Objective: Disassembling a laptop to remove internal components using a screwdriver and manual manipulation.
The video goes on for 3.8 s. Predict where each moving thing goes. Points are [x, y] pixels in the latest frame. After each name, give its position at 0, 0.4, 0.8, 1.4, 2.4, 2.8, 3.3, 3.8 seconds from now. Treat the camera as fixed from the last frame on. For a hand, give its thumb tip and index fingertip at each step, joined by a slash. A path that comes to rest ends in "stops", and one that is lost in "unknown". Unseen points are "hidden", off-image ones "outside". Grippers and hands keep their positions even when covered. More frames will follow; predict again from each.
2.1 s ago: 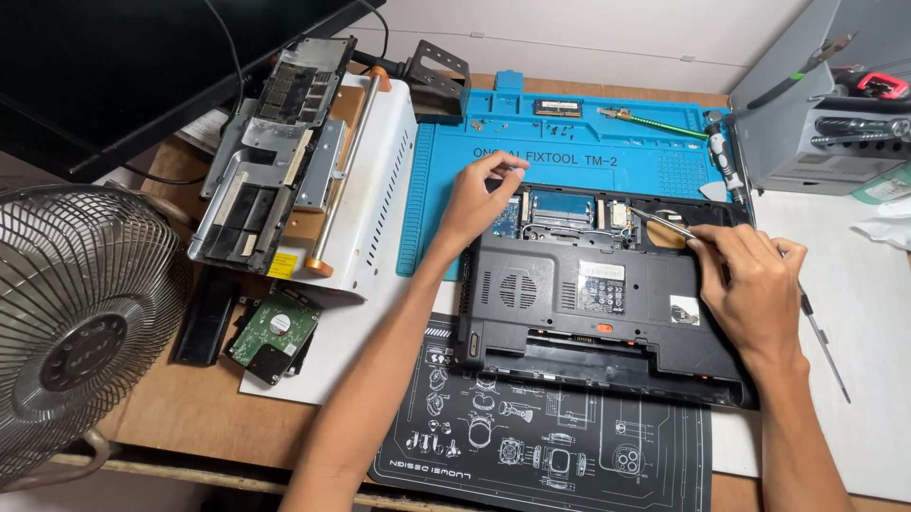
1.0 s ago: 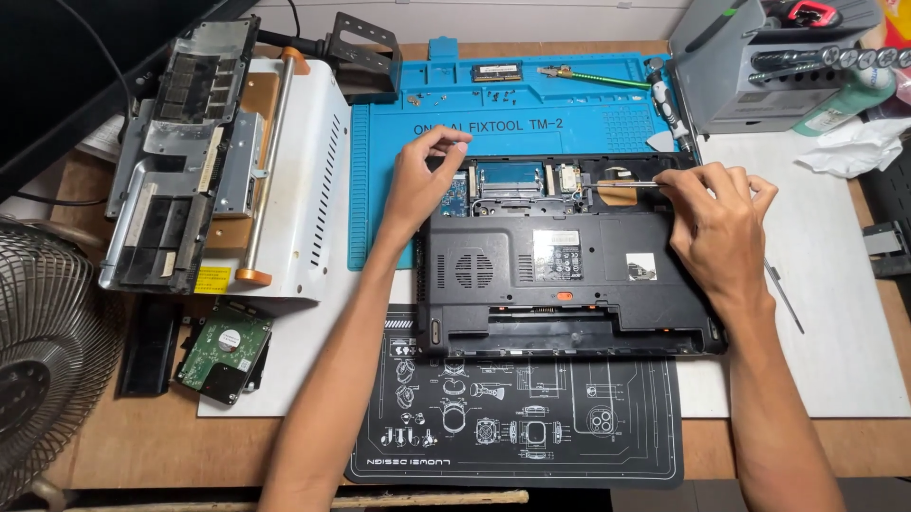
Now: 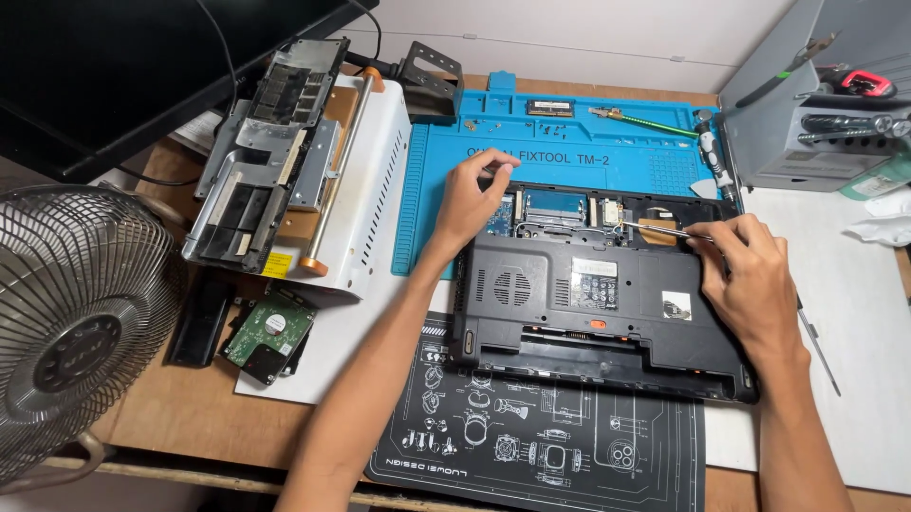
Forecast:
left hand: [508, 166]/[521, 165] [505, 165]/[520, 166] [506, 165]/[519, 167] [508, 166]/[519, 167] [622, 222]/[627, 218] stops

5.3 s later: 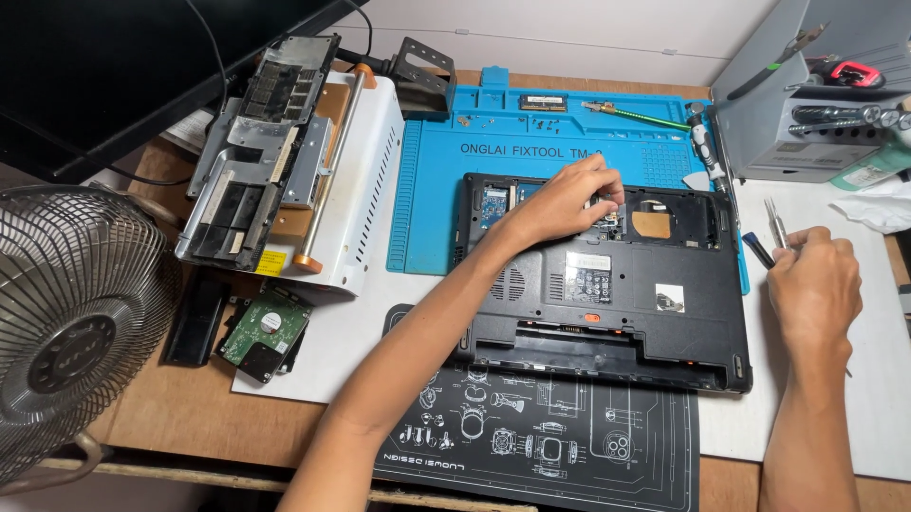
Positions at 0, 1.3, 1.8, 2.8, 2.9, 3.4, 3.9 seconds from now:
metal tweezers: [781, 236] [771, 219] stops
blue-capped precision screwdriver: [769, 263] [784, 230] [774, 236] [783, 229] [780, 226] [768, 144] [748, 143]
right hand: [790, 254]/[793, 245] [782, 219]/[779, 197] [776, 233]/[779, 233] [771, 221]/[777, 216] [767, 215]/[770, 215] [775, 130]/[781, 122] [764, 133]/[759, 129]

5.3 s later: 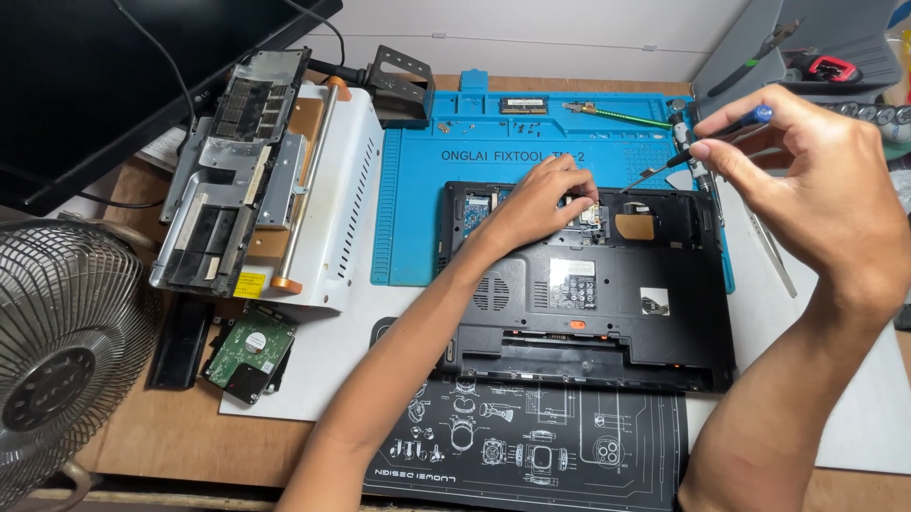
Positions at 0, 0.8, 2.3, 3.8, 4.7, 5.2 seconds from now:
blue-capped precision screwdriver: [686, 155] [674, 153] [641, 150] [640, 147] [643, 145] [652, 146]
right hand: [693, 150]/[706, 138] [689, 131]/[693, 132] [654, 131]/[646, 130] [657, 110]/[697, 96] [663, 107]/[693, 93] [659, 112]/[715, 88]

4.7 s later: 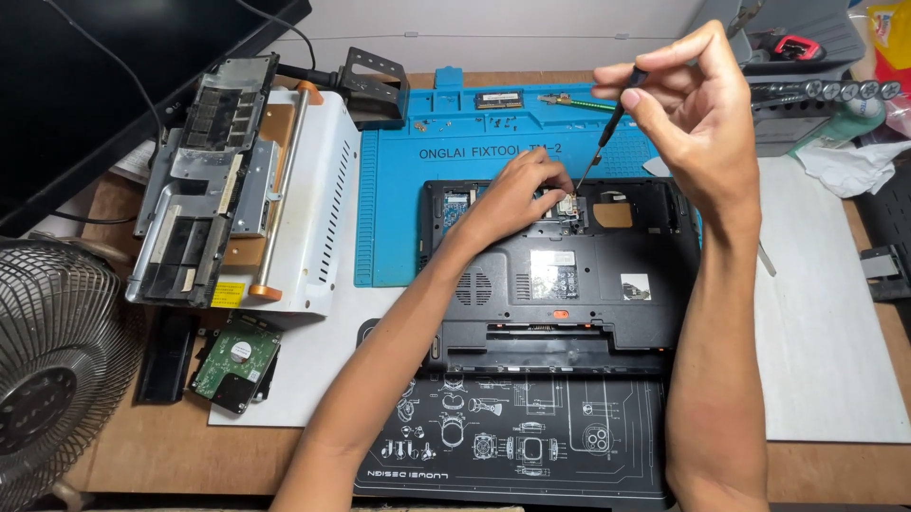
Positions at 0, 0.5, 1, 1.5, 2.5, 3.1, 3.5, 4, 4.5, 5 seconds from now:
blue-capped precision screwdriver: [608, 131] [618, 131] [615, 128] [613, 130] [610, 130] [610, 127] [631, 118] [657, 87] stops
tiny screw: hidden hidden hidden hidden hidden hidden [584, 181] [566, 161] [558, 158] [561, 153]
left hand: [567, 192]/[569, 194] [579, 189]/[566, 205] [577, 188]/[567, 206] [576, 187]/[569, 202] [576, 187]/[571, 200] [576, 187]/[568, 202] [576, 186]/[569, 203] [577, 185]/[567, 201] [572, 172]/[561, 161] [563, 158]/[558, 163]
right hand: [624, 92]/[651, 77] [622, 98]/[674, 70] [630, 94]/[664, 71] [632, 94]/[659, 71] [620, 98]/[655, 70] [622, 96]/[653, 69] [656, 78]/[697, 47] [712, 35]/[773, 16] [726, 28]/[782, 8] [720, 34]/[776, 11]

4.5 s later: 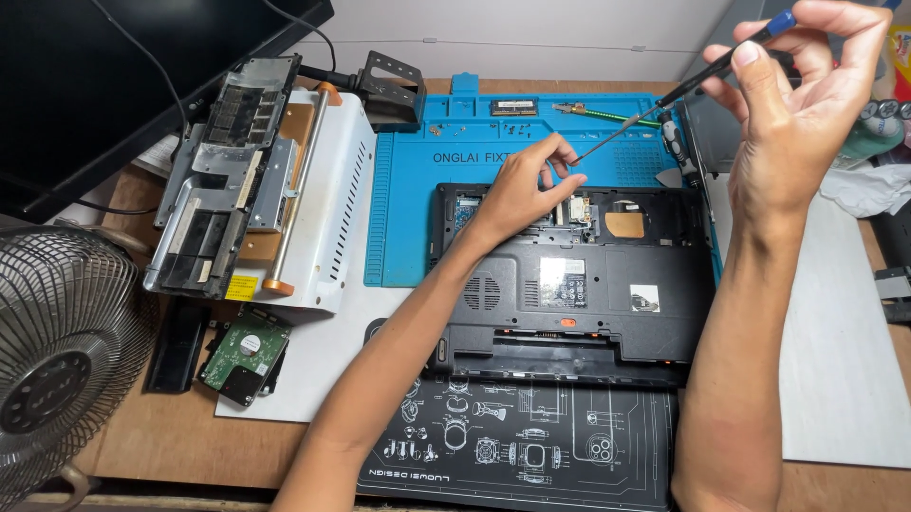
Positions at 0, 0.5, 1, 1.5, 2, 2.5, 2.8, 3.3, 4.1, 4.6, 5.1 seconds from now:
blue-capped precision screwdriver: [678, 94] [673, 93] [652, 102] [612, 118] [648, 112] [649, 107] [650, 107] [673, 105] [645, 112] [613, 198] [610, 186]
tiny screw: [572, 165] [575, 160] [570, 147] [563, 135] hidden hidden hidden hidden hidden hidden hidden
left hand: [585, 180]/[575, 168] [577, 165]/[571, 170] [569, 147]/[569, 155] [560, 138]/[565, 147] [471, 121]/[471, 123] [495, 128]/[489, 129] [497, 131]/[489, 126] [468, 170]/[479, 169] stops
right hand: [745, 42]/[803, 24] [740, 47]/[796, 26] [698, 64]/[746, 41] [639, 86]/[668, 62] [682, 77]/[712, 51] [683, 70]/[715, 46] [681, 72]/[711, 45] [699, 56]/[739, 23] [645, 111]/[632, 86] [593, 223]/[587, 201] [587, 219]/[592, 205]

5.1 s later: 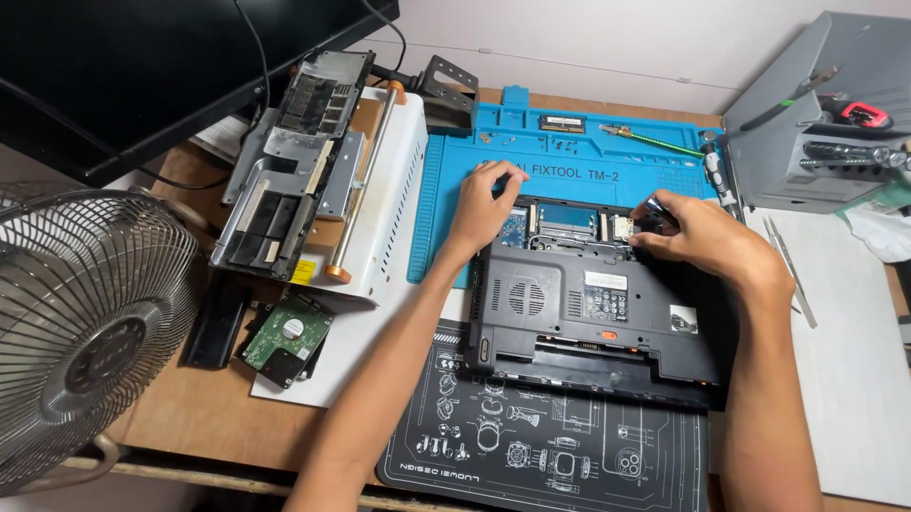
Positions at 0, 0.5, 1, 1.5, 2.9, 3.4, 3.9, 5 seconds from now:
blue-capped precision screwdriver: [659, 210] [655, 207] [653, 207] [651, 207] [652, 207] [654, 207] [679, 214] [705, 211]
small wireless card: [622, 228] [624, 227] [623, 228] [622, 227] [623, 228] [627, 229] [641, 234] [658, 227]
right hand: [634, 240]/[638, 227] [636, 243]/[650, 224] [636, 242]/[644, 226] [638, 241]/[644, 227] [642, 240]/[642, 226] [644, 242]/[643, 223] [658, 248]/[669, 238] [679, 239]/[683, 232]

